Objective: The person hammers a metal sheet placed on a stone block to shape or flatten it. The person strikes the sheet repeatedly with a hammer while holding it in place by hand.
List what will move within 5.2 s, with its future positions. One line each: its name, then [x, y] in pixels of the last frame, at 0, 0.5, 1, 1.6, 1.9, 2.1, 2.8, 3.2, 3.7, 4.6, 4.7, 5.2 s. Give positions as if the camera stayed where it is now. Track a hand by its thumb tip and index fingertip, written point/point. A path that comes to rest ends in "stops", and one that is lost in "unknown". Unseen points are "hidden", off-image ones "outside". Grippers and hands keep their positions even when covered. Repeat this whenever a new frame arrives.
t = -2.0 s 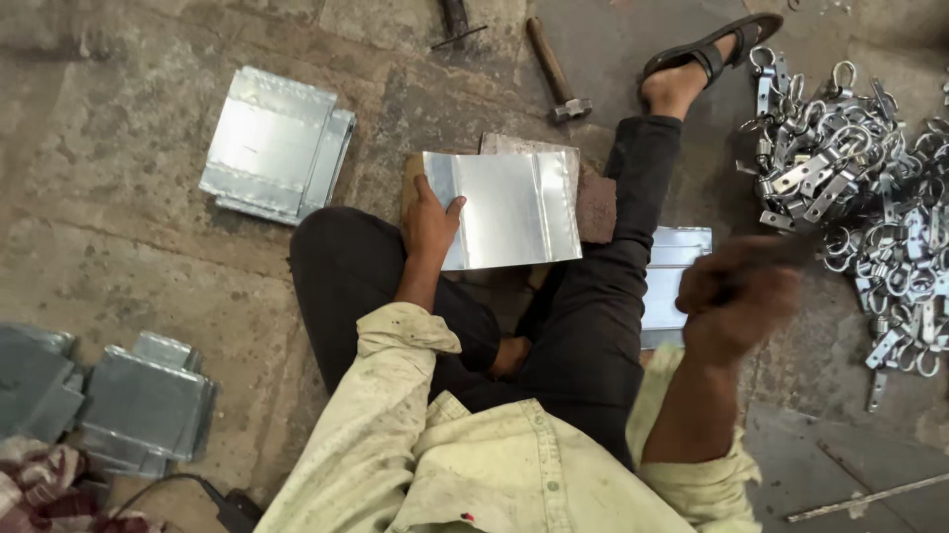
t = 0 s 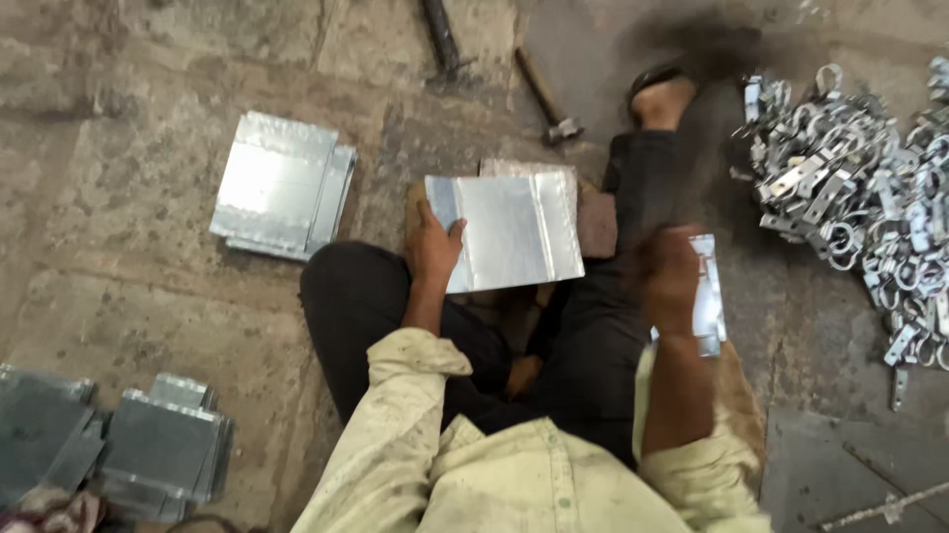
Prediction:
creased metal sheet: [507, 231] [501, 229] [508, 231] [507, 227] [504, 227] [494, 218] [486, 161] [532, 209] [530, 187] [501, 201] [504, 214] [507, 228]
dark-handled hammer: [700, 141] [563, 189] [705, 219] [820, 224] [575, 199] [652, 162] [606, 247] [620, 254] [616, 253] [629, 233] [657, 238] [657, 260]
left hand: [463, 222]/[421, 201] [463, 219]/[425, 199] [465, 223]/[427, 203] [463, 217]/[427, 199] [462, 216]/[423, 196] [442, 211]/[410, 194] [445, 197]/[437, 186] [472, 228]/[490, 209] [517, 252]/[509, 206] [529, 190]/[520, 153] [528, 198]/[521, 162] [525, 208]/[522, 179]
right hand: [674, 232]/[658, 241] [590, 247]/[583, 267] [679, 252]/[653, 228] [711, 254]/[675, 243] [589, 253]/[583, 271] [653, 236]/[635, 259] [601, 272]/[595, 292] [611, 277]/[602, 298] [607, 276]/[596, 296] [604, 284]/[600, 290] [616, 279]/[610, 280] [649, 308]/[630, 300]

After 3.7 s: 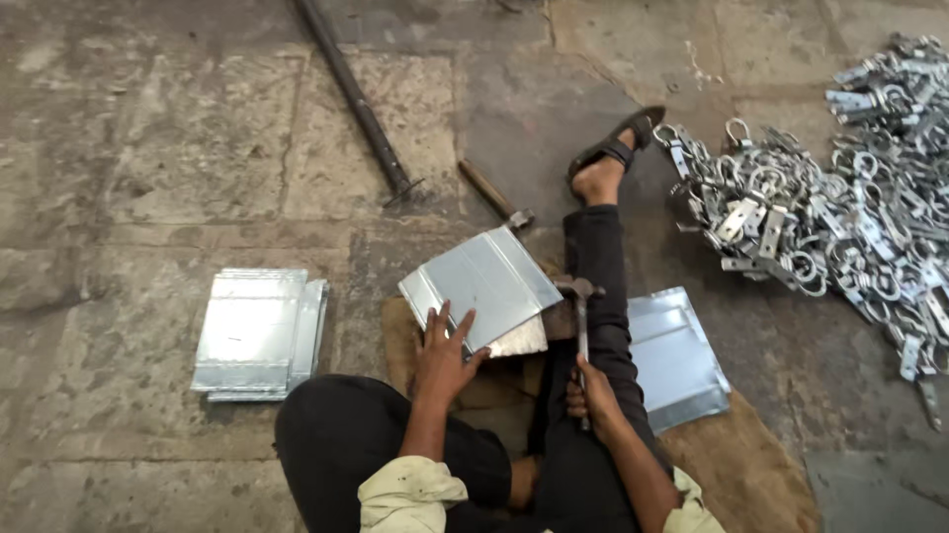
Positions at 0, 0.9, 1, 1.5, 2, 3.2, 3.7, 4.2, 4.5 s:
creased metal sheet: [482, 290] [462, 307] [466, 318] [471, 330] [469, 325] [473, 324] stops
dark-handled hammer: [581, 333] [581, 314] [603, 314] [600, 338] [567, 289] [540, 271] [532, 292] [570, 282] [564, 235]
left hand: [483, 352]/[466, 311] [485, 292]/[470, 261] [486, 299]/[472, 269] [484, 309]/[476, 283] [479, 305]/[473, 280] [477, 301]/[473, 273] [478, 299]/[473, 271] [482, 305]/[477, 277] [484, 303]/[479, 275]
right hand: [578, 357]/[573, 379] [570, 367]/[570, 374] [575, 361]/[573, 363] [602, 386]/[587, 380] [590, 330]/[585, 331] [557, 311]/[559, 325] [552, 318]/[559, 337] [563, 333]/[566, 322] [574, 287]/[570, 309]

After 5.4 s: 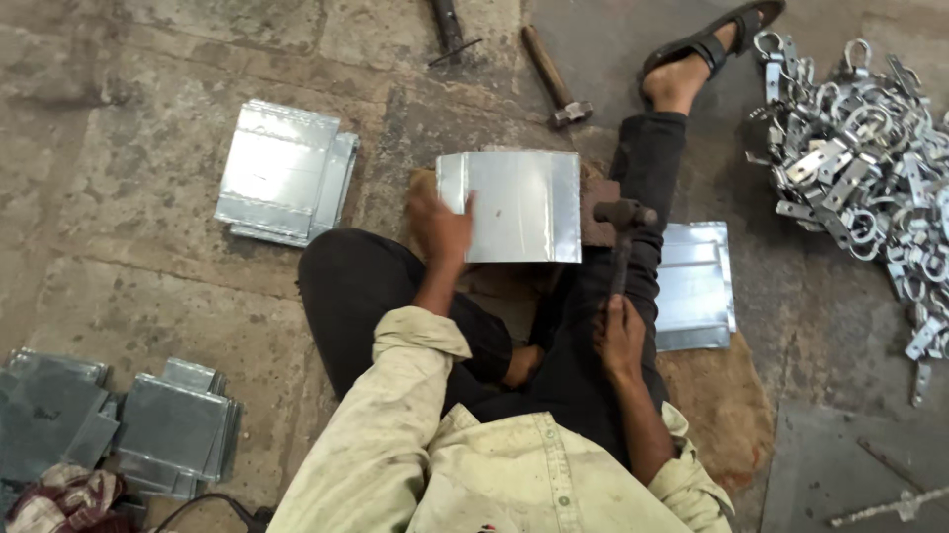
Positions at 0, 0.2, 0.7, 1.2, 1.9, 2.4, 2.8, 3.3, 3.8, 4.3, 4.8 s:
creased metal sheet: [509, 206] [504, 207] [506, 199] [507, 202] [508, 196] [505, 193] stops
dark-handled hammer: [621, 256] [633, 234] [606, 198] [707, 212] [569, 214] [653, 214] [824, 202] [760, 173] [638, 203] [599, 203] [589, 230]
left hand: [473, 192]/[421, 180] [468, 195]/[434, 206] [472, 189]/[438, 202] [473, 190]/[437, 201] [471, 183]/[439, 196] [467, 181]/[440, 200] [467, 177]/[431, 187] [465, 176]/[439, 193] [468, 179]/[441, 191] [466, 173]/[432, 183] [464, 172]/[430, 183]
right hand: [618, 295]/[601, 309] [635, 283]/[613, 301] [655, 236]/[635, 231] [651, 238]/[631, 234] [590, 247]/[588, 251] [611, 249]/[600, 246] [739, 268]/[698, 253] [707, 240]/[692, 248] [636, 250]/[625, 269] [604, 257]/[600, 260] [592, 268]/[595, 276]

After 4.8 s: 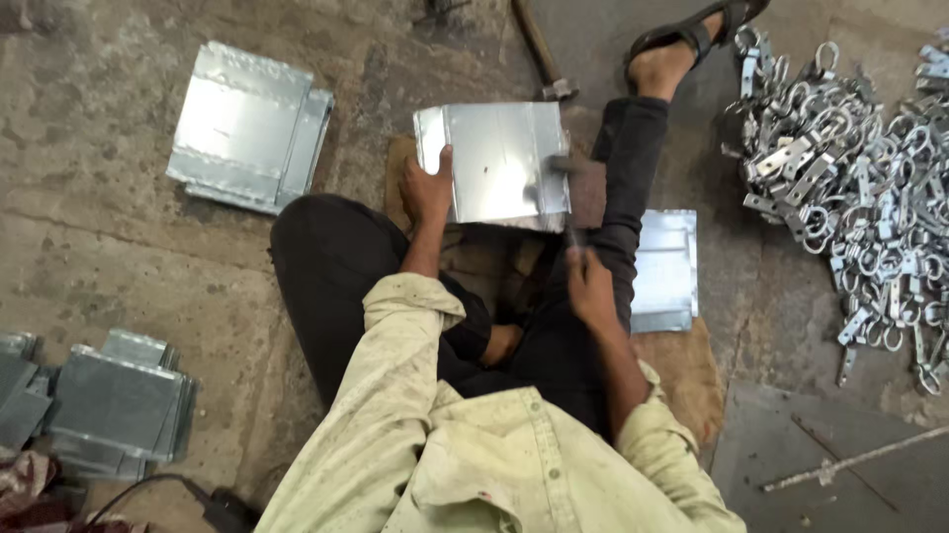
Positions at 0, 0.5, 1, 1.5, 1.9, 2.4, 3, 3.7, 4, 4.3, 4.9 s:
creased metal sheet: [492, 161] [491, 160] [490, 158] [489, 157] [485, 150] [484, 157] [473, 154] [485, 179] [480, 187] [473, 205] [496, 177]
dark-handled hammer: [572, 212] [633, 244] [796, 298] [835, 275] [657, 195] [588, 236] [594, 243] [601, 262] stops
left hand: [451, 143]/[413, 152] [447, 149]/[419, 162] [444, 146]/[417, 160] [443, 144]/[417, 161] [441, 139]/[406, 149] [435, 143]/[404, 156] [494, 250]/[485, 247] [459, 169]/[406, 141] [454, 175]/[419, 169] [429, 186]/[413, 197] [448, 191]/[425, 185]
right hand: [574, 249]/[575, 257] [603, 264]/[597, 261] [692, 291]/[666, 276] [732, 309]/[696, 288] [650, 266]/[636, 285] [586, 272]/[576, 286] [589, 267]/[578, 284] [590, 279]/[584, 296] [584, 282]/[578, 299] [578, 292]/[573, 309] [586, 285]/[576, 297]

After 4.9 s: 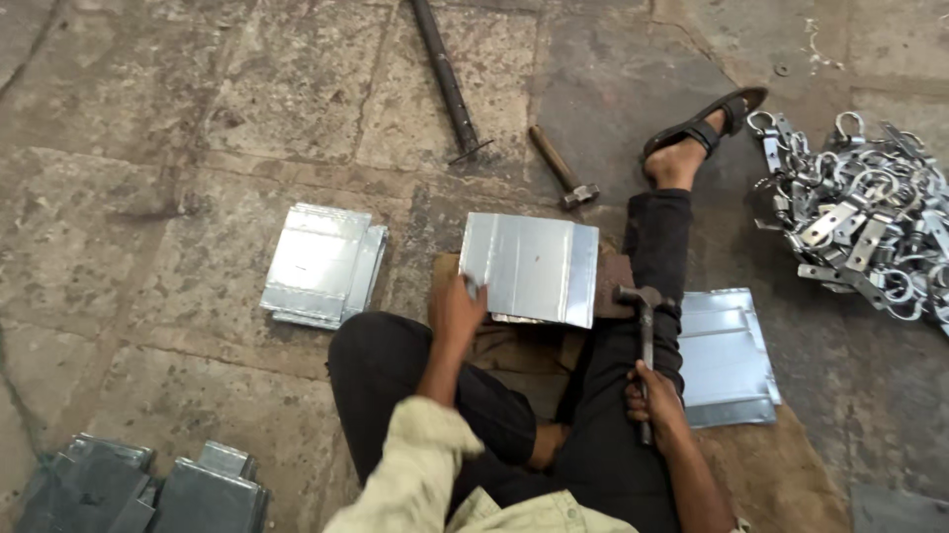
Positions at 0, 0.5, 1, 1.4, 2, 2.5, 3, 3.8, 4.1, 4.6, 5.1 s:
dark-handled hammer: [647, 343] [637, 315] [594, 301] [826, 313] [809, 254] [777, 199] [716, 191] [746, 263] [618, 223] [605, 266] [608, 281]
left hand: [486, 285]/[467, 282] [489, 265]/[467, 260] [506, 274]/[466, 274] [503, 270]/[466, 274] [502, 266]/[469, 273] [493, 259]/[462, 270] [489, 258]/[464, 267] [492, 260]/[458, 270] [485, 253]/[466, 254] [487, 256]/[454, 265] [488, 252]/[439, 255]
right hand: [639, 362]/[632, 376] [616, 364]/[622, 363] [600, 342]/[598, 363] [742, 303]/[692, 285] [702, 281]/[666, 283] [728, 282]/[692, 280] [734, 275]/[689, 291] [690, 305]/[658, 298] [642, 277]/[638, 309] [615, 309]/[607, 331] [606, 334]/[604, 336]

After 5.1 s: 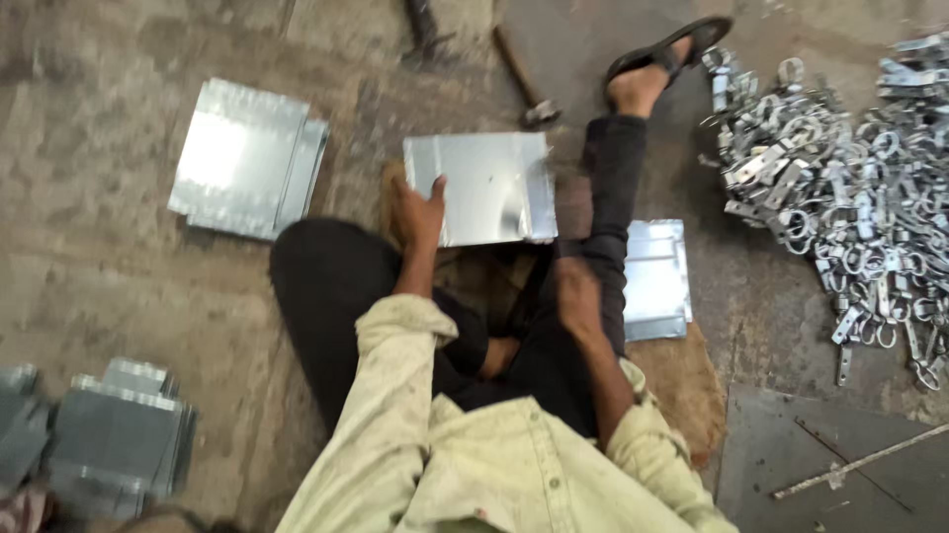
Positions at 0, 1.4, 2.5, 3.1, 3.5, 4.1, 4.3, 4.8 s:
dark-handled hammer: [571, 215] [668, 182] [597, 221] [592, 230] [556, 261] [559, 213] [591, 173] [577, 193]
left hand: [446, 172]/[391, 171] [442, 179]/[406, 183] [436, 166]/[391, 155] [438, 170]/[393, 160] [432, 174]/[390, 169] [431, 178]/[389, 177] [435, 182]/[397, 182] [424, 181]/[389, 181]
right hand: [564, 267]/[559, 269] [655, 265]/[630, 280] [601, 279]/[591, 302] [602, 290]/[595, 295] [565, 303]/[562, 316] [562, 257]/[565, 267] [596, 250]/[585, 267] [586, 232]/[568, 254]

